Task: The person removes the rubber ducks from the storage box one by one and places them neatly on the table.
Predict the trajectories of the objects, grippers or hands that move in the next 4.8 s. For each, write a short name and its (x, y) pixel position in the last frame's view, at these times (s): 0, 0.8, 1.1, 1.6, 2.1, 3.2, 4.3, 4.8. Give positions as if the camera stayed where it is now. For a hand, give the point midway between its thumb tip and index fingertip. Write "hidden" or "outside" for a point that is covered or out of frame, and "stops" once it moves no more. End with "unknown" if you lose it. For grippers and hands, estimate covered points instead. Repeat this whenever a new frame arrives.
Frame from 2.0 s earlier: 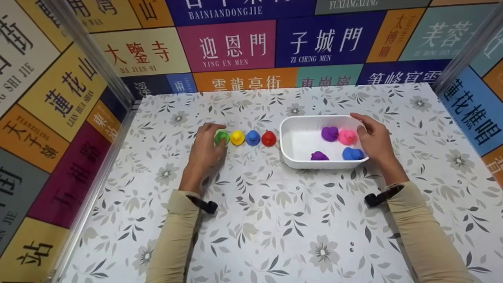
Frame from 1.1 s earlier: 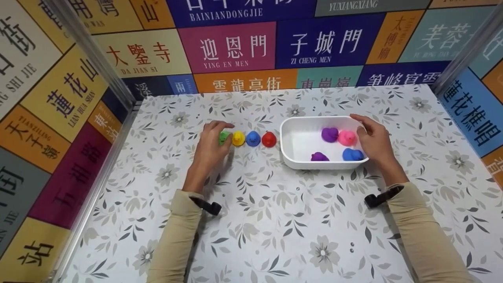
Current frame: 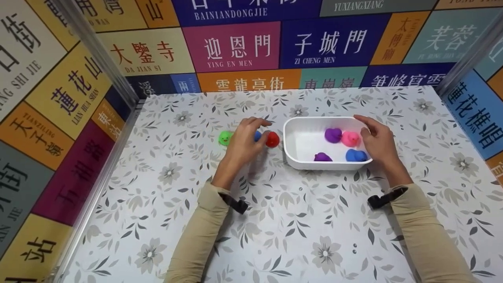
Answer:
purple rubber duck: (322, 157) (322, 157) (322, 157) (322, 157) hidden (325, 158) (322, 147) (314, 139)
left hand: (273, 125) (309, 129) (322, 135) (333, 142) (335, 150) (331, 152) (330, 143) (322, 137)

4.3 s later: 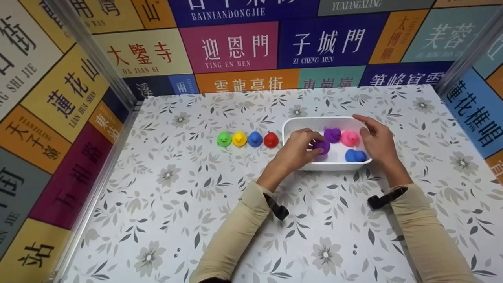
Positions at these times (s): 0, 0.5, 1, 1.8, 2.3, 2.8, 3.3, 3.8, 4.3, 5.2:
purple rubber duck: (321, 147) (313, 140) (300, 139) (294, 134) (283, 133) (274, 140) (271, 156) stops
left hand: (329, 143) (321, 137) (309, 138) (299, 135) (291, 132) (283, 139) (280, 155) (278, 155) (279, 152) (281, 152)

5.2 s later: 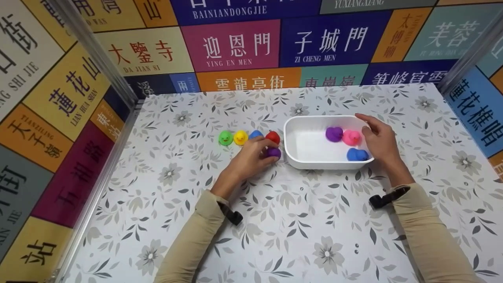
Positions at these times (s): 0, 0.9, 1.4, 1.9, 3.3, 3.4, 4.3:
left hand: (283, 151) (283, 140) (285, 137) (295, 134) (329, 131) (330, 131) (346, 133)

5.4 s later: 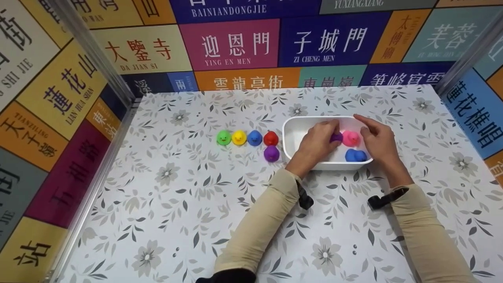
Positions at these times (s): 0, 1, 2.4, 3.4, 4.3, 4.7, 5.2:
purple rubber duck: (336, 138) (334, 138) (308, 142) (288, 139) (270, 140) (257, 141) (256, 149)
left hand: (343, 134) (342, 135) (317, 138) (296, 137) (279, 135) (268, 138) (266, 147)

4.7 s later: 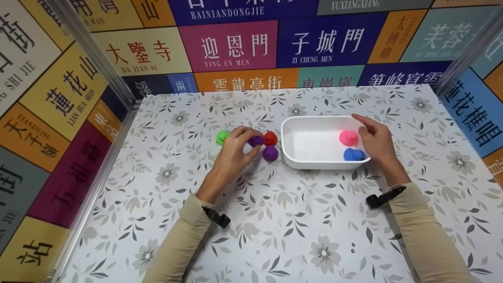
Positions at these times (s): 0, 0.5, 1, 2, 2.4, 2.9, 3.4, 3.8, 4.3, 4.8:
purple rubber duck: (255, 141) (255, 149) stops
left hand: (266, 138) (265, 147) (262, 150) (265, 145) (270, 141) (285, 134) (300, 135) (314, 138) (336, 142) (347, 143)

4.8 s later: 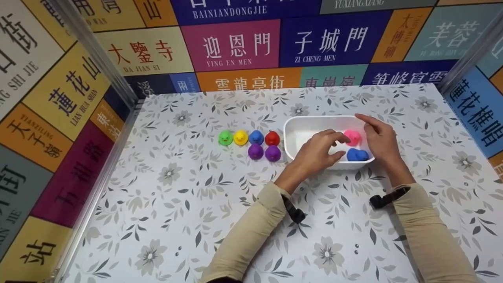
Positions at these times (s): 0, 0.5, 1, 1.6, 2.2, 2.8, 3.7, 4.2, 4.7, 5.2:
blue rubber duck: (357, 155) (357, 155) (357, 155) (360, 154) (359, 152) (354, 148) (344, 144) (339, 144) (326, 143) (311, 141)
left hand: (351, 144) (363, 146) (367, 150) (367, 152) (368, 148) (359, 142) (352, 142) (349, 141) (334, 141) (319, 138)

